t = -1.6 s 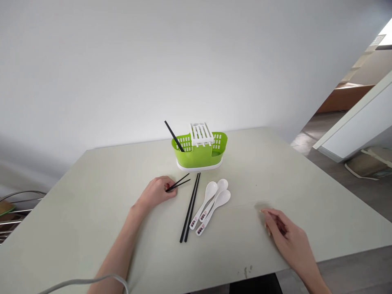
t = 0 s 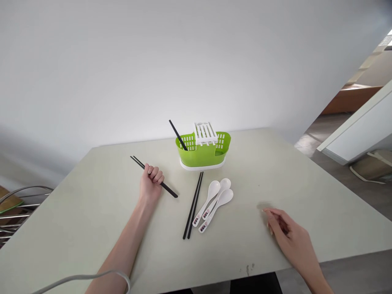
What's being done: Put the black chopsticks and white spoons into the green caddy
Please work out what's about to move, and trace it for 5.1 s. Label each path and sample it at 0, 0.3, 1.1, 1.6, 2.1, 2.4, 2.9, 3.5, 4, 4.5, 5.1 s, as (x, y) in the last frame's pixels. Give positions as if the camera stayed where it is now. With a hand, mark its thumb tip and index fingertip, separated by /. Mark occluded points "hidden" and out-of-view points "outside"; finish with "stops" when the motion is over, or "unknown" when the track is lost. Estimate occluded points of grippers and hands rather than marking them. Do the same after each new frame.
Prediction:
pair of black chopsticks: (154, 176) (169, 182) (193, 197) (201, 199) (203, 200) (204, 201) (203, 202) (183, 188) (150, 130) (169, 131) (175, 136)
left hand: (148, 160)/(149, 175) (164, 165)/(163, 177) (186, 177)/(191, 185) (194, 182)/(203, 195) (196, 183)/(211, 197) (198, 185)/(211, 198) (193, 185)/(198, 198) (168, 171)/(174, 183) (141, 115)/(148, 129) (172, 122)/(171, 134) (178, 130)/(171, 137)
right hand: (267, 215)/(264, 216) (266, 214)/(263, 216) (219, 223)/(210, 224) (219, 223)/(212, 222) (222, 222)/(214, 220) (222, 223)/(214, 220) (223, 224)/(215, 224) (222, 229)/(212, 237) (220, 232)/(215, 244) (220, 232)/(217, 246) (218, 230)/(217, 244)

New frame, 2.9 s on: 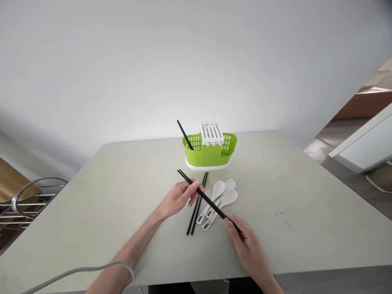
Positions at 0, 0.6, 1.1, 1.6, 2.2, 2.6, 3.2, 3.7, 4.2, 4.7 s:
pair of black chopsticks: (207, 199) (190, 184) (160, 128) (177, 130) (182, 135) stops
pair of black chopsticks: (198, 203) (198, 203) (198, 203) (198, 203) (198, 203) (198, 203) (194, 201) (164, 183) (170, 180) (162, 172)
left hand: (198, 182)/(203, 196) (176, 167)/(181, 179) (152, 114)/(157, 127) (180, 121)/(178, 133) (185, 129)/(178, 136) (181, 156)/(178, 161) (198, 194)/(193, 188) (167, 182)/(170, 182) (171, 182)/(174, 180) (165, 173)/(166, 173)
right hand: (227, 221)/(218, 222) (225, 227)/(215, 234) (224, 230)/(218, 241) (223, 229)/(220, 243) (221, 227)/(219, 241) (219, 228)/(216, 240) stops

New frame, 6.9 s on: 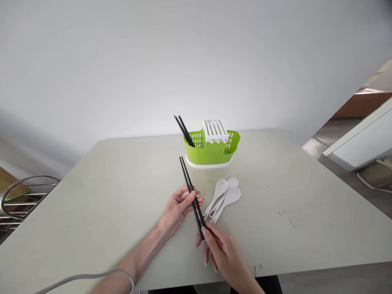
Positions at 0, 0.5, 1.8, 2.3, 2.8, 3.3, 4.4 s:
pair of black chopsticks: (193, 198) (194, 199) (193, 199) (193, 198) (195, 200) (196, 205) (172, 121)
left hand: (195, 194)/(195, 191) (191, 189)/(197, 189) (188, 187)/(196, 190) (188, 188)/(197, 190) (191, 190)/(199, 194) (182, 185)/(186, 187) (163, 106)/(166, 116)
right hand: (204, 230)/(193, 232) (209, 230)/(199, 223) (211, 231)/(202, 222) (212, 230)/(203, 220) (214, 231)/(204, 219) (221, 230)/(209, 220) (255, 216)/(244, 224)

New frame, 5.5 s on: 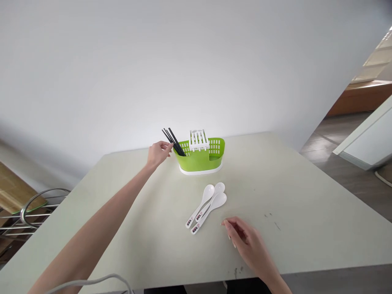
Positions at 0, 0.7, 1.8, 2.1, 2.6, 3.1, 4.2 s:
white soup spoon: (209, 211) (209, 211) (211, 213) (213, 219) (188, 153) (177, 148) hidden
left hand: (175, 144)/(171, 148) (166, 174)/(169, 177) (170, 180)/(173, 184) stops
right hand: (227, 223)/(223, 232) (224, 222)/(222, 229) (221, 199)/(223, 204) (221, 199)/(226, 210) (196, 137)/(205, 144) (176, 136)/(184, 137) (168, 149)/(169, 148)

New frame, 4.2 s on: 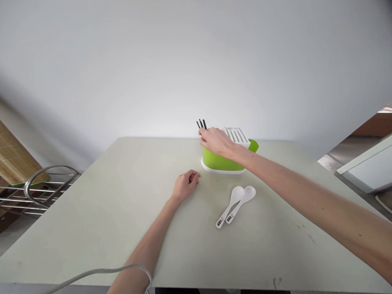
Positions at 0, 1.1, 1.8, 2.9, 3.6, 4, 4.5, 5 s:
white soup spoon: (230, 206) (230, 206) (222, 207) (213, 175) (224, 138) (220, 137) (209, 142) (207, 144)
left hand: (198, 175)/(199, 179) (200, 174)/(200, 179) (200, 176)/(200, 180) (209, 183)/(198, 192) (206, 180)/(201, 184) stops
right hand: (204, 138)/(202, 138) (251, 189)/(248, 187) (236, 192)/(237, 194) (230, 167)/(233, 171) (239, 125)/(238, 130) (228, 125)/(229, 128) (213, 140)/(213, 140) (212, 149)/(210, 143)

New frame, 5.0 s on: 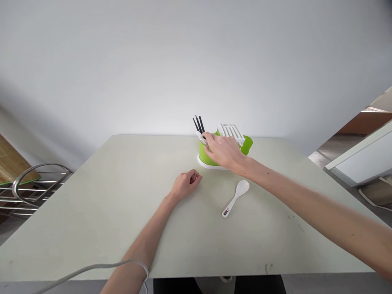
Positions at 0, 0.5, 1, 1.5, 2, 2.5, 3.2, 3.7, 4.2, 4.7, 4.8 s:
white soup spoon: (236, 198) (236, 198) (237, 197) (232, 189) (228, 137) (218, 132) (212, 140) (211, 140) (213, 140) (209, 142) (209, 143)
right hand: (208, 145)/(206, 139) (244, 174)/(242, 173) (245, 184)/(246, 188) (239, 172)/(239, 177) (243, 119)/(240, 121) (227, 119)/(227, 118) (216, 134)/(216, 139) (216, 135)/(216, 140) (219, 132)/(218, 137) (217, 142)/(213, 144) (216, 145)/(213, 145)

